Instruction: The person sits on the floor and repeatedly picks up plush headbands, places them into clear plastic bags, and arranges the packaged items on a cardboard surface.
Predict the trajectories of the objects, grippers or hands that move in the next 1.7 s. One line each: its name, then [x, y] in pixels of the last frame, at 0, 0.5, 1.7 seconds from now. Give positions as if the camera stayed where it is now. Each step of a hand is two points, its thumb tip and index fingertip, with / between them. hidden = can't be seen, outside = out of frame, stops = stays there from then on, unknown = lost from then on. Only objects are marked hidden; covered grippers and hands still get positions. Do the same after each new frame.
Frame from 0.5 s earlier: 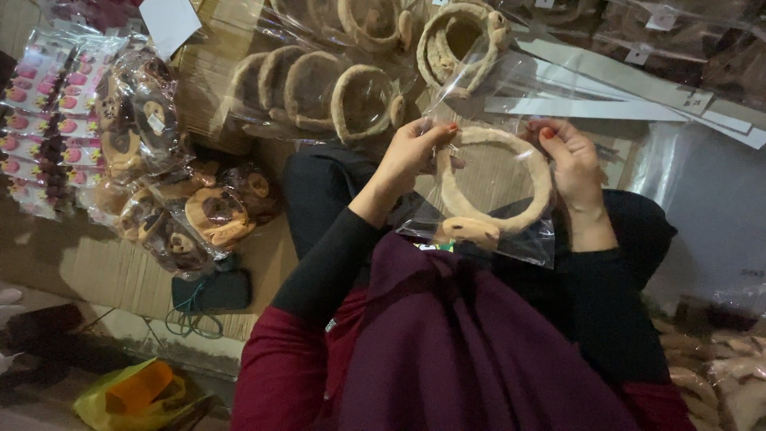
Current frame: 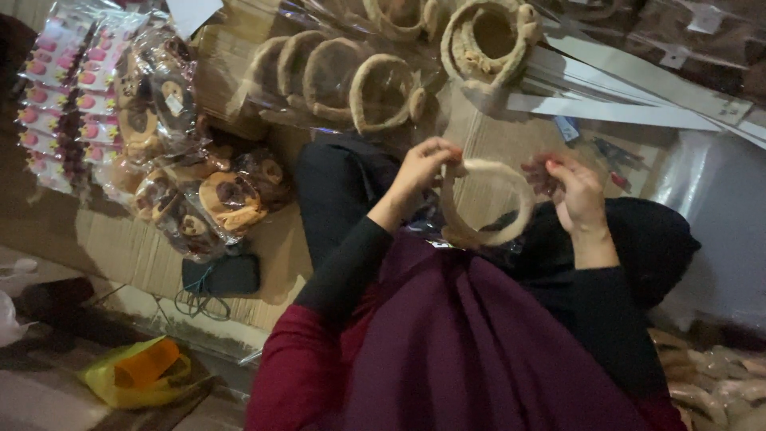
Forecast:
beige plush headband in clear plastic bag: [486, 202] [456, 171] [413, 103]
left hand: [458, 157]/[461, 154] [408, 145]/[416, 136] [332, 100]/[306, 92]
right hand: [545, 163]/[536, 158] [560, 165]/[555, 152] [562, 166]/[555, 155]

